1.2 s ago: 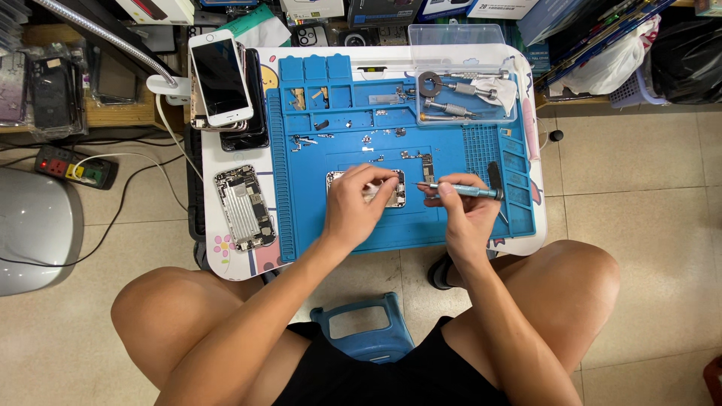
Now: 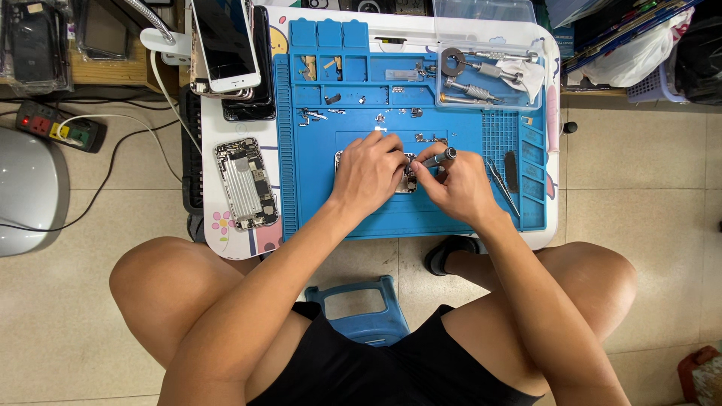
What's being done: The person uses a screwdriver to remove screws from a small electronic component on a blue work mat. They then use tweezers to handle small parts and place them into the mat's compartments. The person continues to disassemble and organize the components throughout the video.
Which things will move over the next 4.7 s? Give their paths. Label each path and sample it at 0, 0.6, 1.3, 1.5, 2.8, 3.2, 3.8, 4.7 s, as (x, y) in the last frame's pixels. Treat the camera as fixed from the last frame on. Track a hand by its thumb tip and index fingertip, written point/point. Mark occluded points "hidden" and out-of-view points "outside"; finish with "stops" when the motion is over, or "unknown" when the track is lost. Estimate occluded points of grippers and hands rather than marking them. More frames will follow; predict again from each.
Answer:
right hand: (418, 165)/(420, 165) (415, 167)/(417, 166) (413, 162)/(417, 147) (418, 156)/(416, 153) (415, 157)/(423, 164) stops

